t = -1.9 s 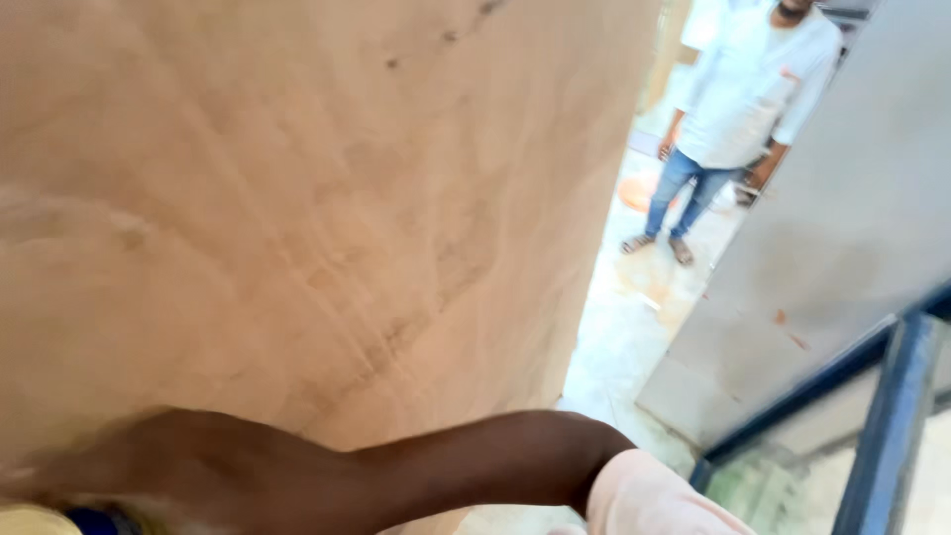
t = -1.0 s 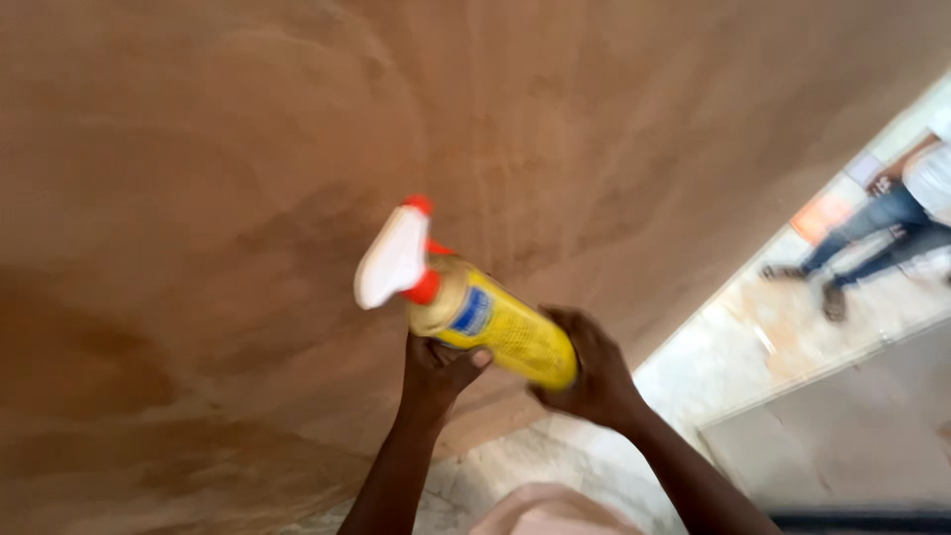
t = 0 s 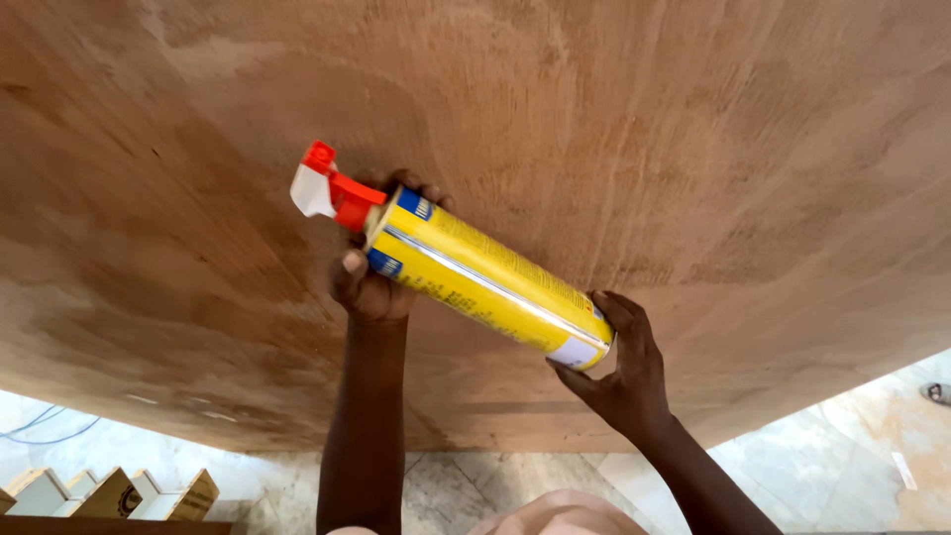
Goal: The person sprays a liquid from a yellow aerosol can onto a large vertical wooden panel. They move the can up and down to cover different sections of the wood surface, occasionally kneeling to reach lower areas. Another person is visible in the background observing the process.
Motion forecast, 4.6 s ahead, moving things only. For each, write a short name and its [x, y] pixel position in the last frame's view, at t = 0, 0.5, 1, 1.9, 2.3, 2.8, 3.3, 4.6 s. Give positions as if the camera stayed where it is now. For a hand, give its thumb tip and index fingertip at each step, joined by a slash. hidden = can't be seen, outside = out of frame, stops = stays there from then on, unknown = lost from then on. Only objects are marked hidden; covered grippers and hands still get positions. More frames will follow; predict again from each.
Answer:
yellow spray can with white and red trigger nozzle: [475, 273] [441, 292] [309, 244] [311, 235] [527, 223] outside outside outside
left hand: [354, 261]/[381, 181] [373, 234]/[387, 181] [208, 190]/[201, 164] [185, 192]/[222, 134] [463, 196]/[489, 110] outside outside outside
right hand: [557, 362]/[600, 300] [494, 390]/[500, 317] [373, 314]/[396, 229] [359, 304]/[386, 234] [497, 296]/[526, 234] [823, 367]/[891, 311] outside outside

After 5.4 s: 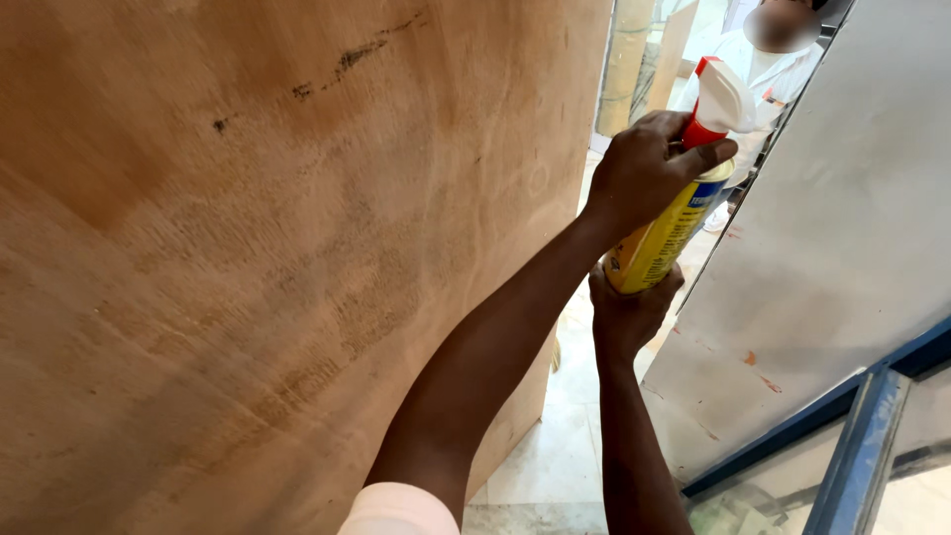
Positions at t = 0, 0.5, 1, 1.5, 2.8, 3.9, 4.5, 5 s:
yellow spray can with white and red trigger nozzle: [669, 226] [622, 261] [534, 308] [400, 361] [216, 526] [285, 523] outside [308, 519]
left hand: [730, 148]/[697, 141] [657, 204]/[634, 194] [537, 275]/[513, 233] [378, 356]/[339, 310] outside/[114, 514] outside/[278, 511] outside/[303, 530] [359, 534]/[274, 518]
right hand: [592, 267]/[658, 256] [570, 303]/[629, 288] [506, 344]/[557, 315] [403, 396]/[440, 347] outside/[249, 488] [276, 503]/[243, 467] [317, 525]/[294, 476] [311, 492]/[327, 431]

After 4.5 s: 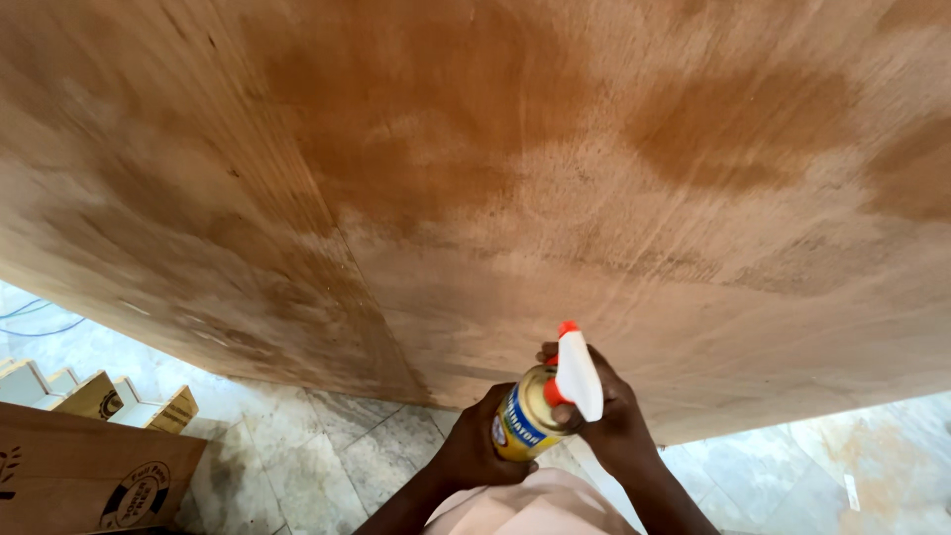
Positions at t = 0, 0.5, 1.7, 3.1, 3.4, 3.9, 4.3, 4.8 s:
yellow spray can with white and red trigger nozzle: [535, 415] [541, 395] [562, 318] outside outside outside outside [880, 519]
left hand: [534, 471]/[524, 392] [560, 438]/[517, 367] [583, 362]/[535, 285] [883, 503]/[919, 418] outside outside outside outside/[848, 462]
right hand: [554, 413]/[555, 354] [567, 384]/[608, 345] [584, 266]/[599, 225] outside outside outside outside outside

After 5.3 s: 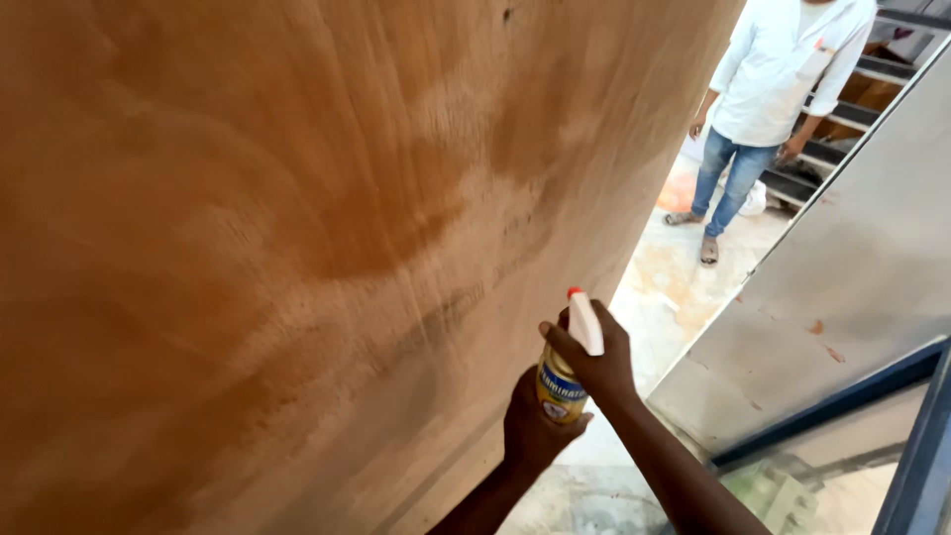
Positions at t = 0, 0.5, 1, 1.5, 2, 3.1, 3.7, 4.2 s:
yellow spray can with white and red trigger nozzle: [562, 383] [542, 369] [541, 370] [570, 325] [651, 282] [634, 354] [556, 376] [537, 406]
left hand: [590, 413]/[544, 359] [572, 410]/[525, 361] [571, 405]/[526, 359] [590, 369]/[540, 310] [653, 327]/[609, 271] [633, 397]/[609, 350] [559, 416]/[543, 367] [539, 447]/[532, 402]
right hand: [544, 321]/[564, 315] [530, 322]/[547, 317] [522, 317]/[540, 308] [560, 268]/[583, 252] [663, 218]/[683, 210] [658, 307]/[666, 297] [571, 333]/[581, 334] [554, 369]/[575, 361]

